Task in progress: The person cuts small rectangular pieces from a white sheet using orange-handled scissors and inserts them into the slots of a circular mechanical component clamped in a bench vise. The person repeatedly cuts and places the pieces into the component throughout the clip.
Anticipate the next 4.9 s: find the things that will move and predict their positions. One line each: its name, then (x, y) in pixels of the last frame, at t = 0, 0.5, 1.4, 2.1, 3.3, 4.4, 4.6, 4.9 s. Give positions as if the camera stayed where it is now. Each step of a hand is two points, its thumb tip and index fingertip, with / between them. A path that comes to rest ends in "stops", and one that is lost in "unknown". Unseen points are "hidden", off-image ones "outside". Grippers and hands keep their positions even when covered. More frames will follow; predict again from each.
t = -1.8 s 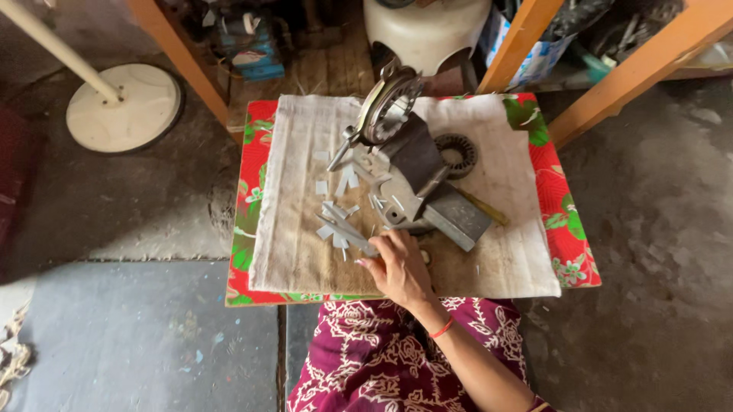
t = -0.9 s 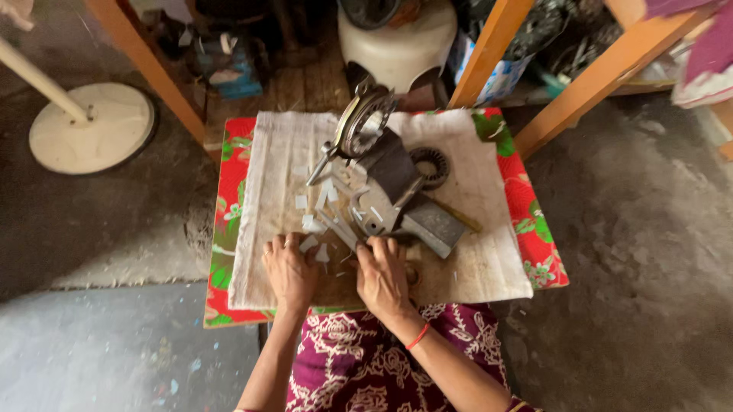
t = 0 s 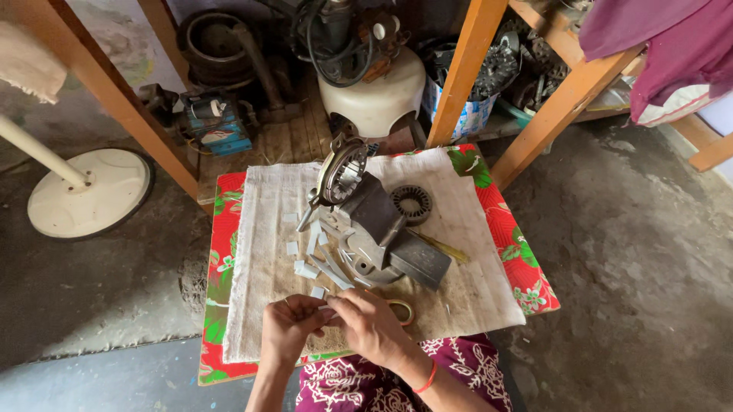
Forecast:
small white rectangular piece: (325, 308) (324, 309) (328, 282) (363, 175) (349, 165) (351, 169) stops
left hand: (326, 312)/(326, 304) (323, 313)/(320, 308) (330, 287)/(327, 276) (297, 236)/(295, 230) (292, 244)/(291, 242) stops
right hand: (340, 312)/(330, 301) (336, 317)/(327, 302) (336, 285)/(332, 280) (376, 177)/(370, 176) (358, 169)/(356, 169) (362, 177)/(363, 169) (367, 174)/(369, 172) (366, 175)/(368, 172)

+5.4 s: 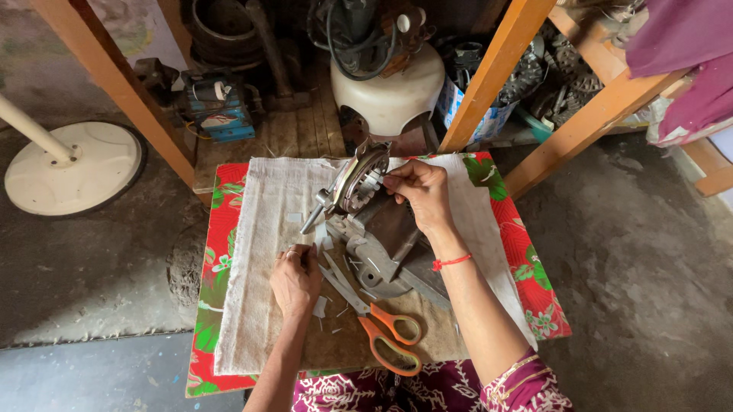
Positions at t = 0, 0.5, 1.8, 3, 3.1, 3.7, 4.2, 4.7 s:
right hand: (386, 180)/(392, 178) (393, 182)/(397, 151) (382, 185)/(381, 171) (386, 180)/(386, 178) (386, 180)/(378, 158) (386, 183)/(370, 155) (386, 187)/(389, 149) (392, 188)/(392, 184)

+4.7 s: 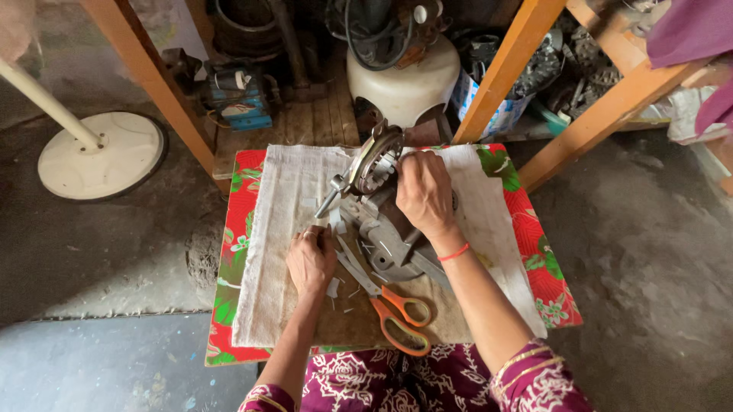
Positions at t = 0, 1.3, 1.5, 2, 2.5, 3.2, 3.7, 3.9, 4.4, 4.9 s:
orange-handled scissors: (378, 295) (371, 289) (369, 290) (373, 293) (378, 287) (387, 280) (384, 281) (383, 282) (381, 284) (370, 285)
small white rectangular piece: hidden (319, 251) (314, 251) (324, 243) (316, 238) (333, 239) (333, 240) (332, 240) (329, 237) (324, 241)
left hand: (325, 234)/(323, 232) (324, 251)/(324, 248) (319, 249)/(318, 242) (326, 248)/(322, 243) (319, 242)/(315, 225) (328, 240)/(324, 229) (331, 240)/(327, 239) (326, 241)/(327, 239) (323, 237)/(322, 232) (321, 244)/(321, 236)
right hand: (404, 169)/(404, 165) (375, 301)/(378, 288) (386, 308)/(381, 283) (392, 314)/(388, 294) (390, 317)/(389, 293) (403, 303)/(402, 292) (401, 304)/(402, 294) (399, 304)/(400, 294) (396, 309)/(397, 294) (382, 320)/(380, 290)

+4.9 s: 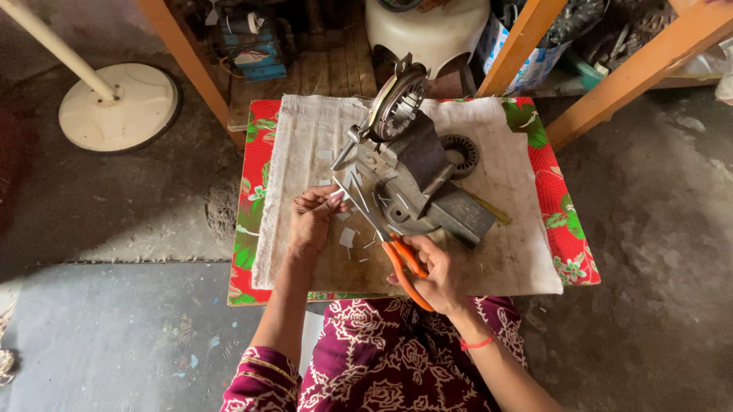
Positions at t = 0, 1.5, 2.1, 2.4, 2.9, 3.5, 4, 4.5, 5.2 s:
orange-handled scissors: (385, 238) (369, 228) (369, 229) (368, 228) (379, 225) (378, 240) stops
small white rectangular piece: (339, 195) (343, 200) (343, 199) (345, 201) (344, 202) (381, 222) (403, 210) (390, 215) (402, 206)
left hand: (336, 198)/(336, 190) (340, 202)/(339, 196) (340, 201)/(340, 195) (341, 201)/(341, 195) (343, 206)/(343, 197) (373, 218)/(368, 214) (397, 206)/(392, 209) (391, 219)/(386, 215) (399, 212)/(398, 208)
right hand: (396, 272)/(395, 243) (386, 260)/(377, 229) (386, 258)/(376, 234) (380, 254)/(371, 235) (381, 251)/(385, 231) (386, 222)/(381, 204) (398, 219)/(400, 195) (401, 227)/(400, 202) (411, 214)/(409, 200)

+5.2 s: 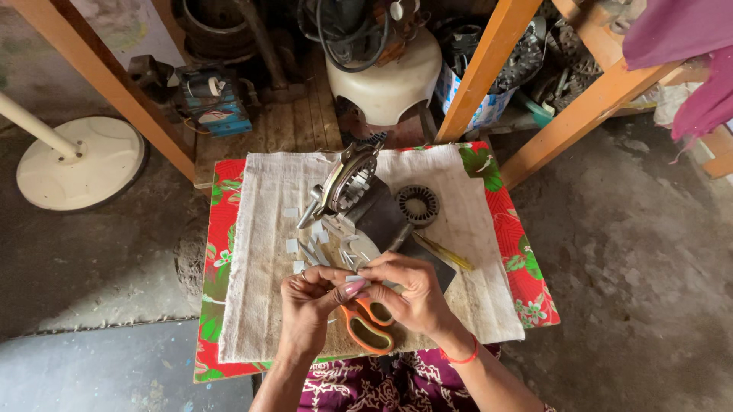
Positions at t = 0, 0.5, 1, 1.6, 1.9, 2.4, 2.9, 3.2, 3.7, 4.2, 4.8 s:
small white rectangular piece: (355, 279) (359, 265) (369, 177) (363, 171) stops
left hand: (353, 285)/(352, 280) (353, 266)/(352, 263) (290, 250)/(291, 249) (291, 249)/(289, 248) stops
right hand: (364, 288)/(361, 274) (361, 277)/(357, 270) (380, 177)/(380, 180) (377, 170)/(375, 171) (373, 176)/(373, 179) (372, 179)/(375, 172) (375, 180)/(379, 181) (372, 177)/(374, 177) (380, 178)/(381, 144) (372, 181)/(372, 148) (371, 183)/(367, 148)

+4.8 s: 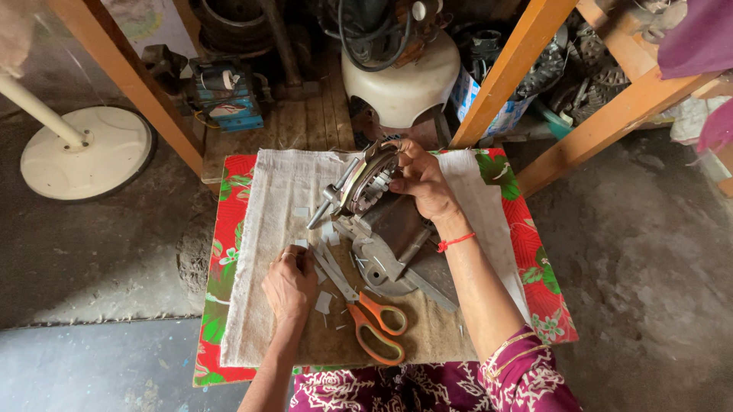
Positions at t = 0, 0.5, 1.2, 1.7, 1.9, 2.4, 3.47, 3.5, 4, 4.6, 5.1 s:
left hand: (308, 252)/(304, 253) (308, 252)/(305, 254) (308, 254)/(303, 254) (396, 244)/(318, 192) (402, 212)/(325, 167) (396, 194)/(357, 167) (394, 192)/(364, 176) (394, 192)/(365, 177) (392, 221)/(342, 187) (383, 211)/(359, 200) (380, 211)/(359, 198)
right hand: (392, 190)/(390, 154) (388, 187)/(381, 145) (400, 185)/(408, 155) (418, 208)/(419, 207) (420, 208)/(418, 209) (419, 206)/(416, 210) (418, 205)/(416, 209) (418, 205)/(416, 209) (418, 206)/(416, 210) (416, 207)/(416, 213) (416, 207)/(415, 216)

